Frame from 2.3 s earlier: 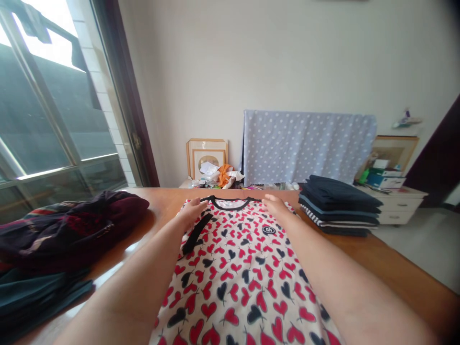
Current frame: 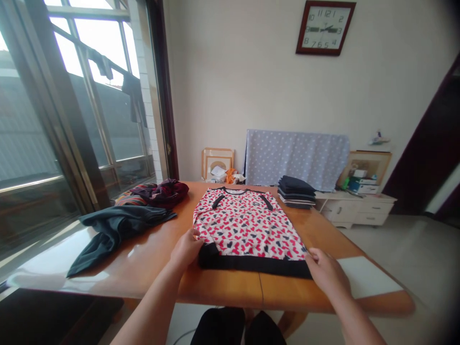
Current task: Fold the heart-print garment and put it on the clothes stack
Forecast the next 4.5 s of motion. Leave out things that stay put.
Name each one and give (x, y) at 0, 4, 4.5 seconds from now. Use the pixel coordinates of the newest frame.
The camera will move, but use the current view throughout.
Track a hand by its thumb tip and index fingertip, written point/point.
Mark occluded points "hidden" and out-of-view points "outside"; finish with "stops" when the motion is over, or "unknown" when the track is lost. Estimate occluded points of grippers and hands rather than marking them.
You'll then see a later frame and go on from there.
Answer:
left hand: (205, 240)/(201, 237) (223, 194)/(218, 187) (220, 194)/(220, 193)
right hand: (309, 256)/(309, 253) (263, 197)/(267, 191) (265, 196)/(265, 196)

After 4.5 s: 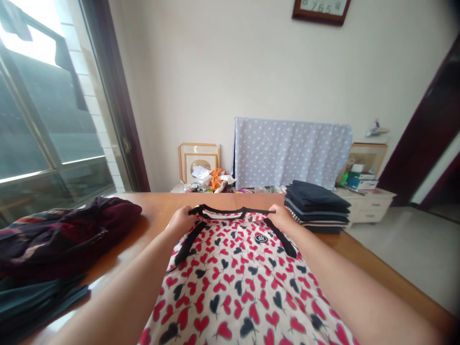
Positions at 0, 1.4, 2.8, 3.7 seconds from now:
heart-print garment with black trim: (234, 280) outside outside outside
right hand: (270, 216)/(269, 216) outside outside outside

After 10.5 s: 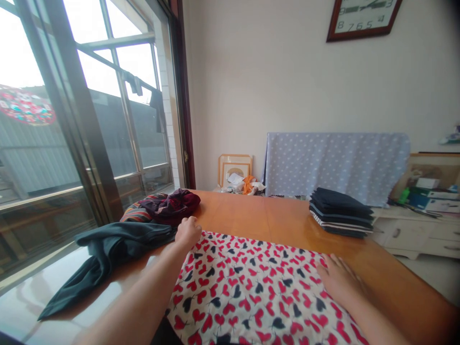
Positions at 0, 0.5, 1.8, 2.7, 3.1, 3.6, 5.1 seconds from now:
heart-print garment with black trim: (252, 286) (256, 289) (263, 265) (259, 282) (259, 282) (264, 278) (267, 266)
left hand: (204, 228)/(203, 225) (210, 237)/(207, 231) (208, 224)/(206, 225) (190, 239)/(191, 237) (184, 254)/(181, 259) (181, 257)/(182, 256) (204, 224)/(208, 221)
right hand: (319, 263)/(325, 255) (319, 263)/(323, 254) (327, 242)/(323, 240) (298, 260)/(292, 252) (240, 282)/(237, 288) (232, 294)/(228, 296) (217, 328)/(213, 294)

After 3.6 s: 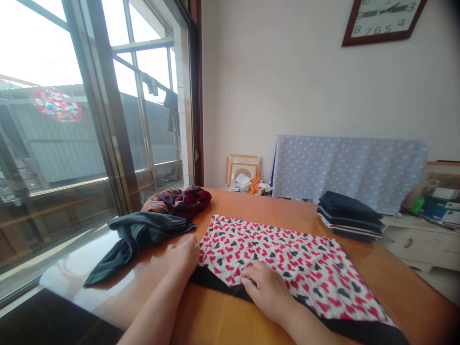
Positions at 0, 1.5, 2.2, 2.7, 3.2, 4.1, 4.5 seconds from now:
heart-print garment with black trim: (280, 261) (277, 259) (261, 255) stops
left hand: (198, 245)/(198, 245) (216, 218)/(220, 216) (232, 229)/(227, 219) (235, 255)/(238, 247) (240, 253)/(240, 247) (239, 251)/(237, 242) (241, 252)/(235, 240)
right hand: (246, 279)/(242, 281) (234, 305)/(228, 278) (262, 249)/(259, 236) (281, 242)/(279, 233) (298, 235)/(293, 227) (334, 290)/(336, 273) (348, 292)/(345, 275)

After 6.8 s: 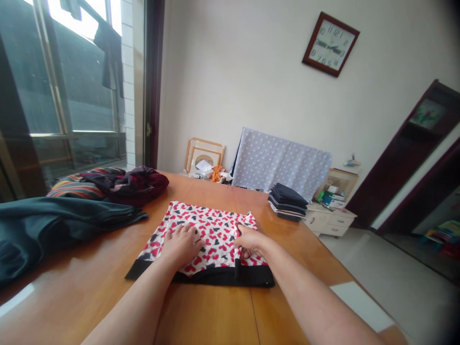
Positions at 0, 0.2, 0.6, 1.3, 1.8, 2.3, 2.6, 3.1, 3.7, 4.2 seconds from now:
left hand: (203, 240)/(197, 231) (204, 240)/(198, 231) (203, 241)/(197, 231) (203, 241)/(198, 231) (203, 241)/(198, 231) (203, 240)/(197, 230) (203, 240)/(197, 230) (206, 239)/(199, 233) (225, 229)/(220, 234) (224, 230)/(221, 234)
right hand: (235, 248)/(237, 227) (230, 247)/(232, 229) (231, 238)/(225, 225) (244, 218)/(245, 222) (246, 216)/(244, 213) (247, 229)/(245, 222) (258, 225)/(256, 221) (258, 236)/(251, 227) stops

